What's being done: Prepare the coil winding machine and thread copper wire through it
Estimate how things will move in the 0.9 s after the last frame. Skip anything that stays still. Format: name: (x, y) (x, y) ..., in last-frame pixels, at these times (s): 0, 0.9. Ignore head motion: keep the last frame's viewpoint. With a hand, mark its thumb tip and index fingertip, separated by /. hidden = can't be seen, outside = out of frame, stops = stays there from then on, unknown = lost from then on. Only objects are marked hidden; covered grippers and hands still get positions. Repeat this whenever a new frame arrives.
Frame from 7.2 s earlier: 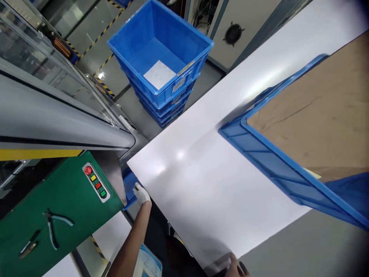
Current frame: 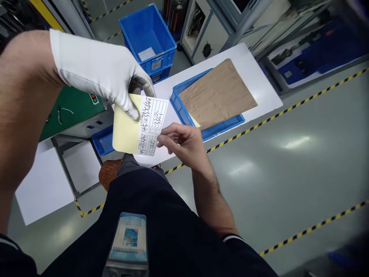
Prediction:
yellow card with handwritten white label: (140, 125) (108, 130)
left hand: (123, 114)/(139, 92) (109, 108)/(128, 92)
right hand: (155, 140)/(157, 138) (109, 149)/(122, 153)

